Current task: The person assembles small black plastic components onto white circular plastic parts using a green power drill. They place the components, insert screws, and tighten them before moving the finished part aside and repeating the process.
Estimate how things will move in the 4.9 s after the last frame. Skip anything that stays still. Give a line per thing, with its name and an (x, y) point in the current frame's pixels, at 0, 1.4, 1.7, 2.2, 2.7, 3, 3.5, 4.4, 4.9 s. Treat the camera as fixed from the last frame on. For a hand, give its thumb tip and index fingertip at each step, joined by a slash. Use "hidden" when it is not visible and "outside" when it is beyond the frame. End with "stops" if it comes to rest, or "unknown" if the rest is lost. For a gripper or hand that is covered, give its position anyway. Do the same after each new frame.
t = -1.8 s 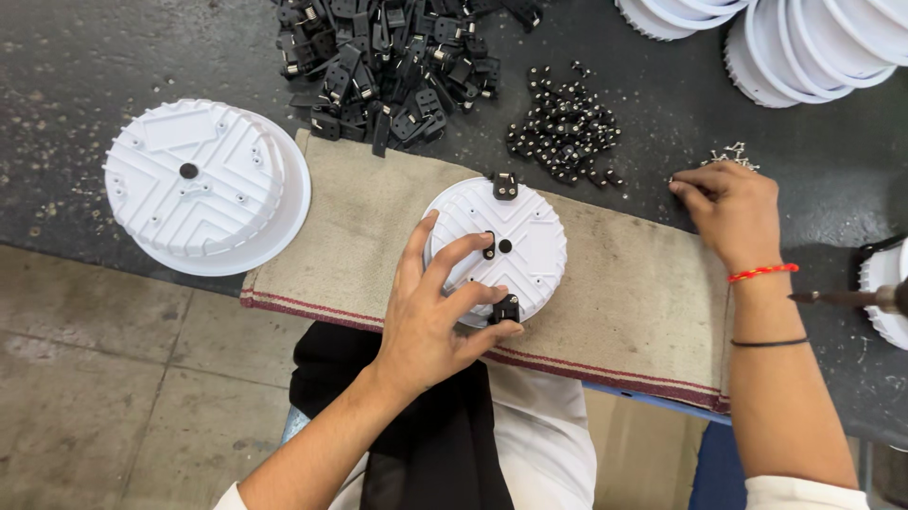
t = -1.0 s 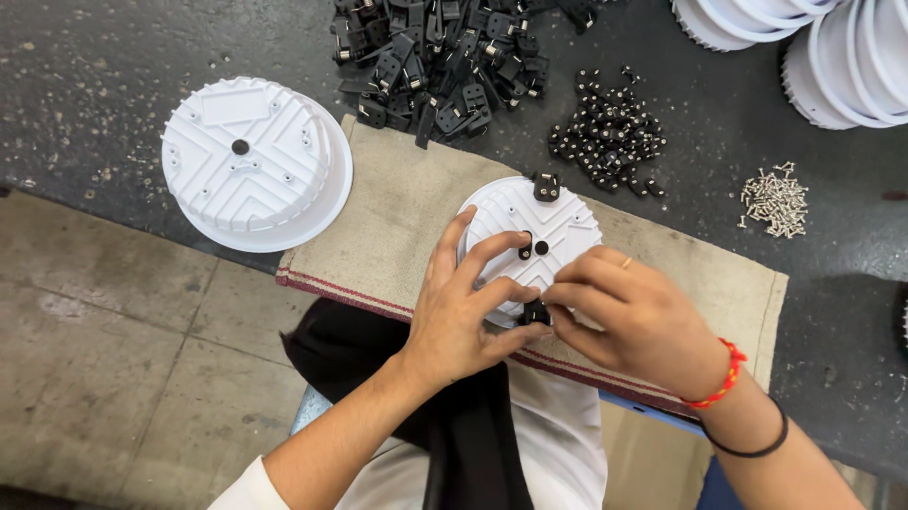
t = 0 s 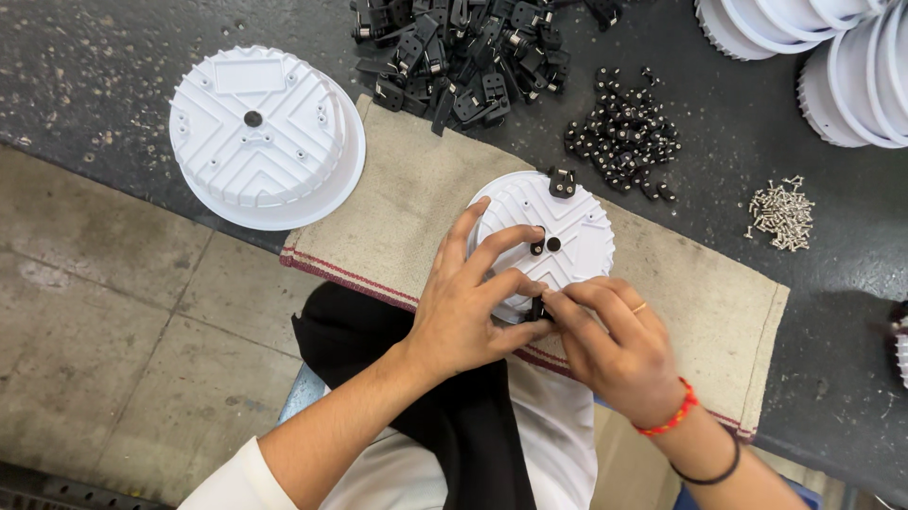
green power drill: hidden (788, 301) (783, 299) (773, 297) (793, 279) (802, 301) (775, 301) (808, 310) (799, 301)
black plastic spring clip: (538, 307) (550, 303) (549, 303) (549, 304) (548, 300) stops
left hand: (542, 329)/(529, 294) (552, 326)/(534, 291) (553, 327)/(535, 291) (553, 327)/(535, 291) (549, 321)/(534, 288) (551, 319)/(537, 285) stops
right hand: (563, 315)/(552, 293) (758, 247)/(817, 242) (738, 241)/(805, 242) (690, 245)/(759, 239) (680, 235)/(758, 209) (746, 237)/(814, 229) (698, 238)/(765, 231) (750, 245)/(822, 228) (734, 240)/(797, 230)

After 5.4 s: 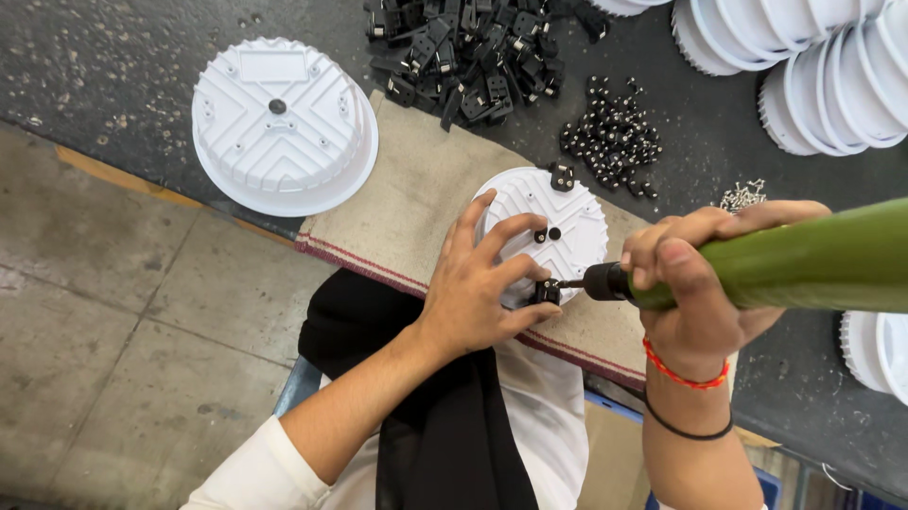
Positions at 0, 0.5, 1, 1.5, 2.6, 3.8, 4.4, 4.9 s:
green power drill: (773, 264) (834, 278) outside outside outside (789, 225) (789, 223) (805, 244)
black plastic spring clip: (546, 292) (540, 285) (525, 287) (508, 280) (512, 285) (536, 287) stops
white round plastic housing: (539, 237) (533, 236) (522, 236) (510, 232) (511, 235) (528, 235) stops
left hand: (549, 312)/(535, 278) (542, 308)/(531, 268) (508, 321)/(501, 300) (526, 294)/(518, 262) (526, 298)/(516, 263) (548, 305)/(537, 270) stops
right hand: (677, 236)/(739, 223) (879, 308)/(906, 234) outside outside outside (659, 234)/(702, 215) (649, 257)/(686, 221) (723, 242)/(768, 208)

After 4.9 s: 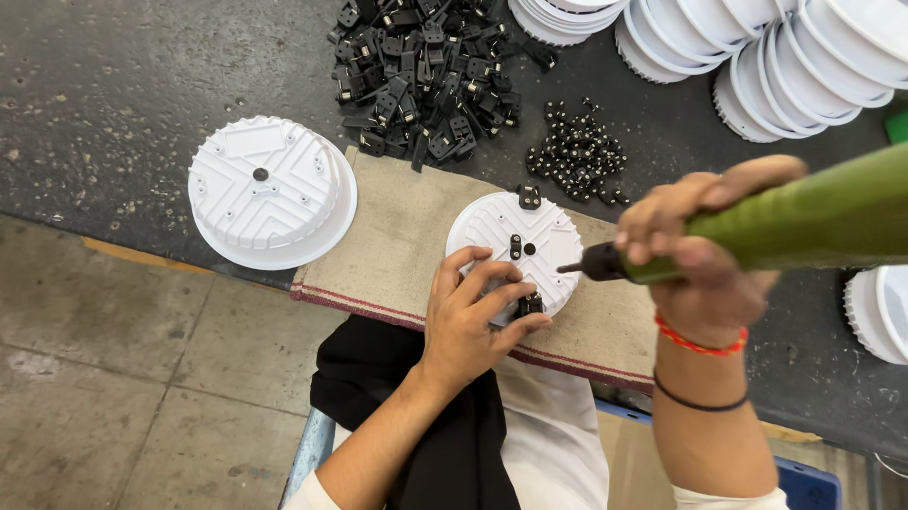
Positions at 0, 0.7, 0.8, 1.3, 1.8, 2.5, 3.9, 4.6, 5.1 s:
green power drill: (773, 227) (888, 248) stops
black plastic spring clip: (529, 305) (523, 307) (521, 309) (513, 311) (510, 315) (515, 312) hidden (529, 307) (530, 308)
small silver screw: hidden (532, 297) (529, 297) (520, 301) (705, 298) hidden hidden hidden hidden
small silver screw: hidden hidden hidden hidden hidden hidden hidden (710, 227) (689, 234)
left hand: (544, 320)/(527, 288) (536, 323)/(524, 290) (533, 324)/(522, 289) (523, 326)/(516, 290) stops
right hand: (685, 236)/(722, 199) (544, 304)/(545, 286) (538, 307)/(537, 292) (541, 319)/(538, 299) (715, 300)/(703, 292) (686, 227)/(687, 222) (709, 234)/(711, 225) (713, 235)/(714, 225) (694, 236)/(693, 227)

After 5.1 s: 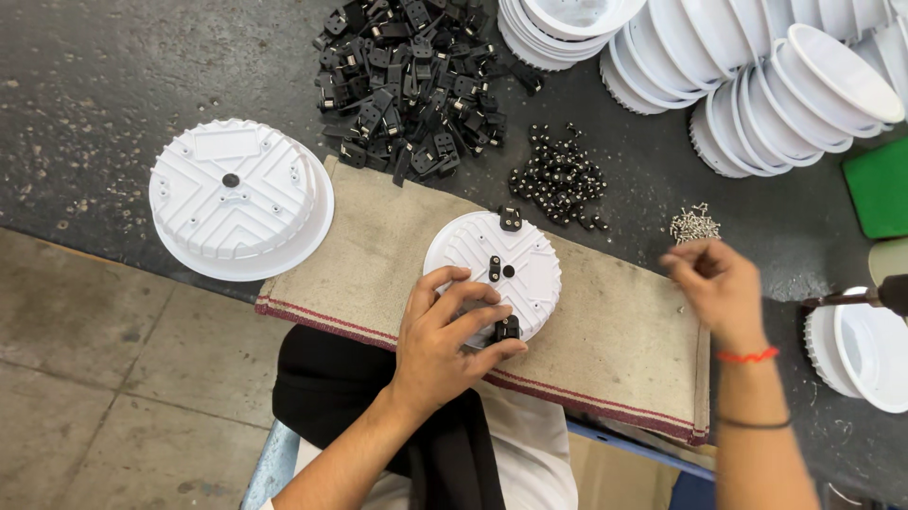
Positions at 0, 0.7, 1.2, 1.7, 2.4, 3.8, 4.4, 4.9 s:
green power drill: (891, 295) (891, 295) (891, 295) (871, 302) (850, 311) (801, 276) (732, 277) (734, 269)
small silver screw: (663, 261) (514, 314) stops
right hand: (667, 262)/(667, 253) (527, 324)/(526, 311) (542, 340)/(523, 317) unknown

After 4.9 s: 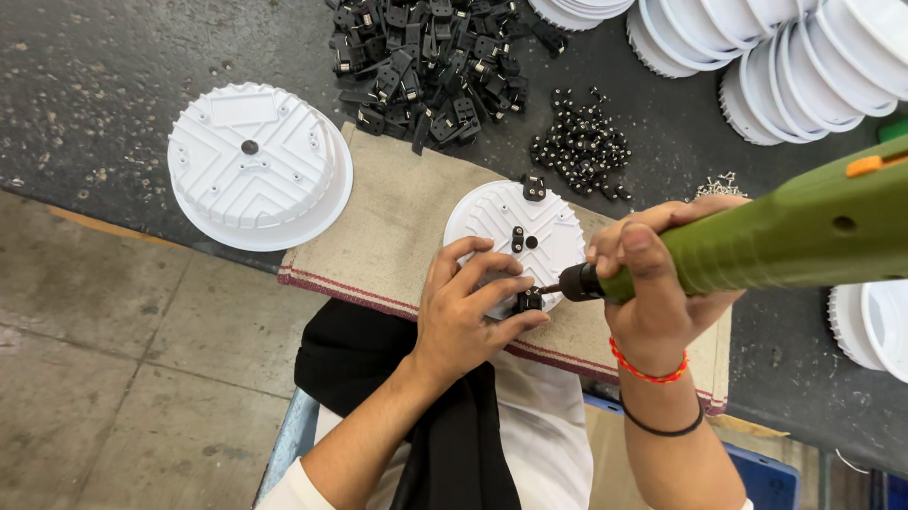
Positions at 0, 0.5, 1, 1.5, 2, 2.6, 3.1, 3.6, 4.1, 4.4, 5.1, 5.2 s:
green power drill: (759, 241) (756, 227) (756, 237) (807, 252) outside outside outside (787, 256) (764, 246) (762, 226) (783, 229) (775, 233)
black plastic spring clip: (529, 299) (530, 296) (529, 300) (521, 298) (510, 297) (498, 290) (505, 298) (535, 287) stops
left hand: (542, 318)/(524, 283) (542, 314)/(526, 279) (544, 318)/(527, 284) (523, 335)/(511, 285) (515, 322)/(502, 286) (513, 298)/(501, 271) (505, 319)/(480, 292) (530, 318)/(505, 311) (532, 319)/(510, 310) stops
right hand: (638, 231)/(685, 223) (616, 234)/(670, 219) (624, 243)/(676, 221) (828, 275)/(821, 207) outside outside outside (720, 242)/(746, 224) (701, 229)/(737, 211) (663, 226)/(710, 204) (708, 214)/(758, 195) (697, 219)/(748, 200)

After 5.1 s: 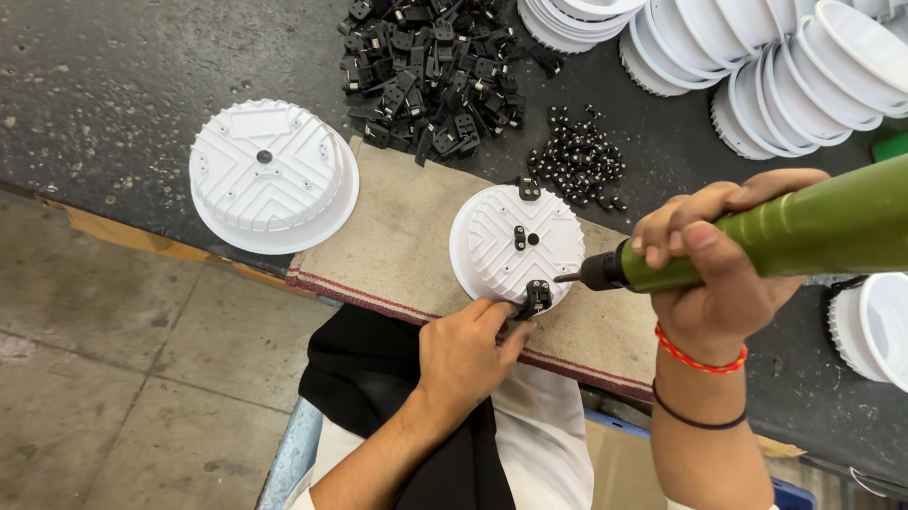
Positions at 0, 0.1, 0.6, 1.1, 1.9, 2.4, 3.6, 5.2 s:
green power drill: (773, 237) (766, 240) (754, 219) (800, 221) (775, 287) (749, 284) (735, 275) hidden
black plastic spring clip: (536, 296) (536, 296) (534, 298) (543, 291) (445, 200) (456, 206) (455, 202) (404, 232)
left hand: (530, 327)/(510, 313) (529, 327)/(509, 313) (527, 326)/(509, 315) (545, 324)/(517, 305) (451, 215)/(435, 199) (459, 219)/(443, 205) (459, 215)/(445, 201) (414, 244)/(385, 222)
right hand: (697, 220)/(744, 202) (686, 225)/(734, 206) (656, 229)/(700, 199) (770, 202)/(818, 181) (724, 269)/(745, 254) (671, 274)/(716, 250) (660, 269)/(706, 237) unknown

